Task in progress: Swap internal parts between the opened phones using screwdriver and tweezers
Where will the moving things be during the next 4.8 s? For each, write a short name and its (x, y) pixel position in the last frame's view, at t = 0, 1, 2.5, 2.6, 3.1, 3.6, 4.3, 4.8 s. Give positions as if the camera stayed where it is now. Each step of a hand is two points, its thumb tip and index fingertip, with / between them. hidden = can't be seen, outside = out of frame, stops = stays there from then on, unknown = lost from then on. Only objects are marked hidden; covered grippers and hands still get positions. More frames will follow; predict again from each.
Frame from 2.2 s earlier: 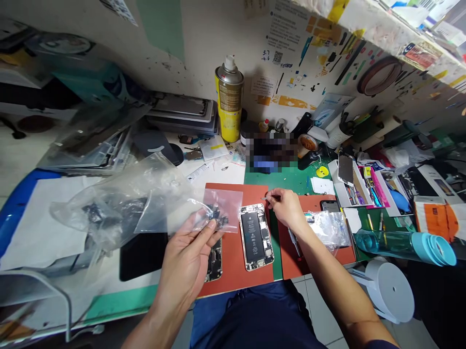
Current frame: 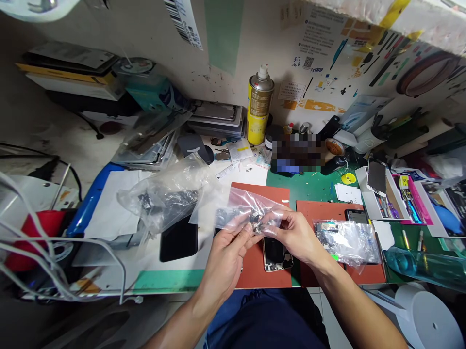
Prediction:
small clear bag of parts: (256, 214) (259, 213) (229, 228) (229, 228) (230, 229) (243, 230) (254, 236) (254, 237)
empty clear plastic sleeve: (211, 206) (215, 205) (178, 236) (179, 235) (181, 234) (195, 232) (206, 232) (205, 232)
left hand: (256, 223)/(253, 213) (262, 227)/(256, 211) (223, 248)/(214, 241) (222, 249)/(213, 240) (220, 249)/(212, 240) (244, 244)/(235, 228) (251, 249)/(243, 230) (252, 250)/(244, 232)
right hand: (261, 227)/(260, 229) (266, 225)/(258, 224) (272, 209)/(267, 214) (272, 209)/(268, 213) (280, 217)/(276, 221) (270, 239)/(263, 240) (263, 243)/(258, 230) (266, 238)/(263, 234)

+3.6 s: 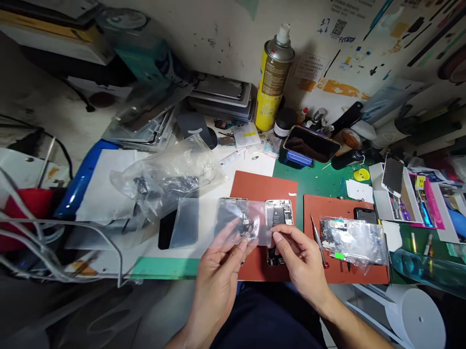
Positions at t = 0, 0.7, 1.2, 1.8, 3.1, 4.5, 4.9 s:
small clear bag of parts: (248, 223) (259, 230) (258, 231) (256, 231) (261, 233) (255, 186) (269, 185)
empty clear plastic sleeve: (195, 222) (208, 223) (207, 222) (209, 223) (214, 224) hidden hidden
tiny metal phone part: (293, 194) (293, 194) (293, 194) (293, 194) (293, 194) (294, 194) (302, 191)
left hand: (248, 238)/(238, 219) (255, 245)/(247, 223) (256, 246)/(248, 224) (260, 246)/(251, 226) (259, 249)/(246, 224) (244, 196)/(238, 162) (260, 193)/(262, 165)
right hand: (276, 235)/(268, 235) (269, 239)/(263, 224) (272, 233)/(268, 229) (273, 230)/(266, 230) (284, 232)/(277, 231) (305, 195)/(296, 193) (303, 192)/(299, 196)

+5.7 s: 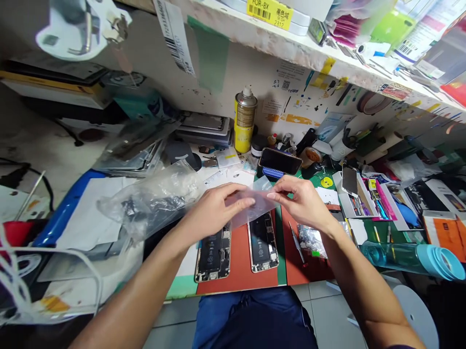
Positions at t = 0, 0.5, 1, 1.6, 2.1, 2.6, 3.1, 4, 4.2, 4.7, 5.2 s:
small clear bag of parts: (251, 202) (224, 187) stops
empty clear plastic sleeve: (244, 202) (248, 195) (252, 196) (233, 165) (205, 162) stops
smaller opened phone: (262, 241) (262, 241) (262, 241) (262, 241) (262, 241) (260, 240) (263, 264) stops
left hand: (254, 203)/(252, 193) (249, 197)/(246, 197) (252, 200)/(250, 200) (223, 164)/(230, 168) (207, 172)/(188, 150) (252, 245)/(250, 235) (251, 272)/(259, 250) (251, 260)/(255, 242) stops
right hand: (268, 194)/(269, 200) (287, 180)/(275, 183) (279, 183)/(265, 187) (292, 183)/(284, 183) (284, 236)/(282, 239) (273, 230)/(270, 232) (271, 252)/(270, 267) (262, 235)/(255, 236) stops

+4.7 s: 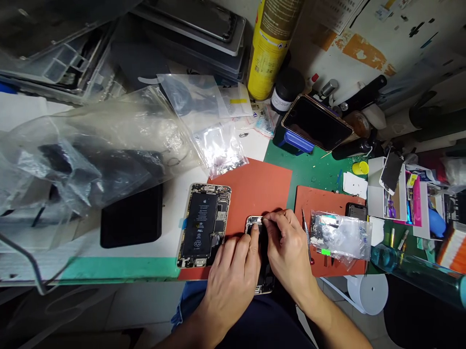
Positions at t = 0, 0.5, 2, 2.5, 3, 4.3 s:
red-capped precision screwdriver: (307, 237) (307, 237) (314, 243) (347, 289) (342, 279) (318, 201)
right hand: (270, 222)/(260, 220) (268, 223)/(258, 222) (321, 260)/(313, 252) (338, 278)/(334, 278) (331, 275)/(348, 269) (310, 200)/(317, 195)

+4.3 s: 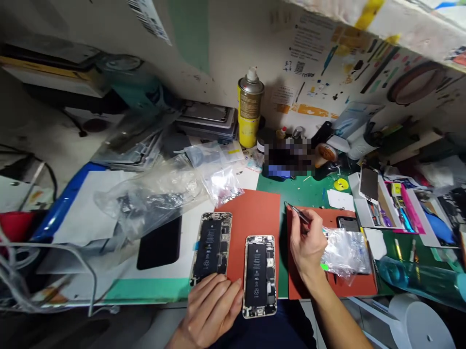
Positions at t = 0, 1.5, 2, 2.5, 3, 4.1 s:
smaller opened phone: (260, 275) (260, 275) (260, 275) (260, 275) (261, 266) (262, 265)
red-capped precision screwdriver: (300, 214) (279, 264) (281, 266) (277, 261) (301, 257) (267, 252)
left hand: (234, 288)/(242, 285) (234, 273)/(240, 270) (235, 272)/(241, 269) (239, 273)/(240, 269) (274, 293)/(262, 255) (268, 284)/(258, 257)
right hand: (294, 215)/(299, 210) (273, 262)/(286, 261) (273, 265)/(286, 262) (276, 256)/(286, 256) (294, 259)/(308, 255) (264, 251)/(260, 246)

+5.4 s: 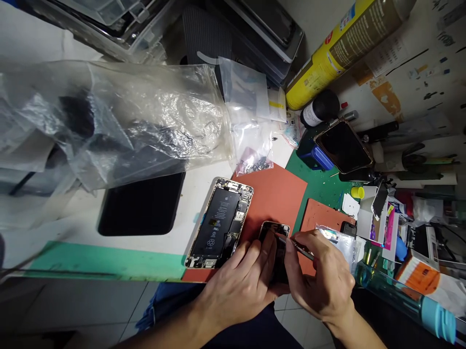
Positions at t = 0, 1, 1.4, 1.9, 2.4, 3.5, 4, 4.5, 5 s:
smaller opened phone: (274, 254) (274, 253) (274, 253) (274, 254) (272, 256) (270, 258) (268, 257) (268, 262) (268, 262)
red-capped precision screwdriver: (299, 247) (298, 247) (298, 247) (327, 249) (346, 257) (349, 244) (351, 213) (344, 215) (311, 262)
left hand: (287, 283)/(278, 246) (287, 284)/(277, 247) (288, 284)/(276, 247) (287, 283)/(273, 244) (287, 276)/(273, 241) (282, 274)/(269, 250) (272, 266)/(270, 247) (262, 260)/(272, 258) (267, 261)/(276, 263)
right hand: (292, 243)/(292, 244) (290, 242)/(288, 244) (291, 242)/(288, 244) (317, 241)/(328, 241) (337, 250)/(354, 250) (342, 242)/(359, 240) (351, 212)/(354, 213) (348, 215)/(350, 217) (316, 263)/(318, 256)

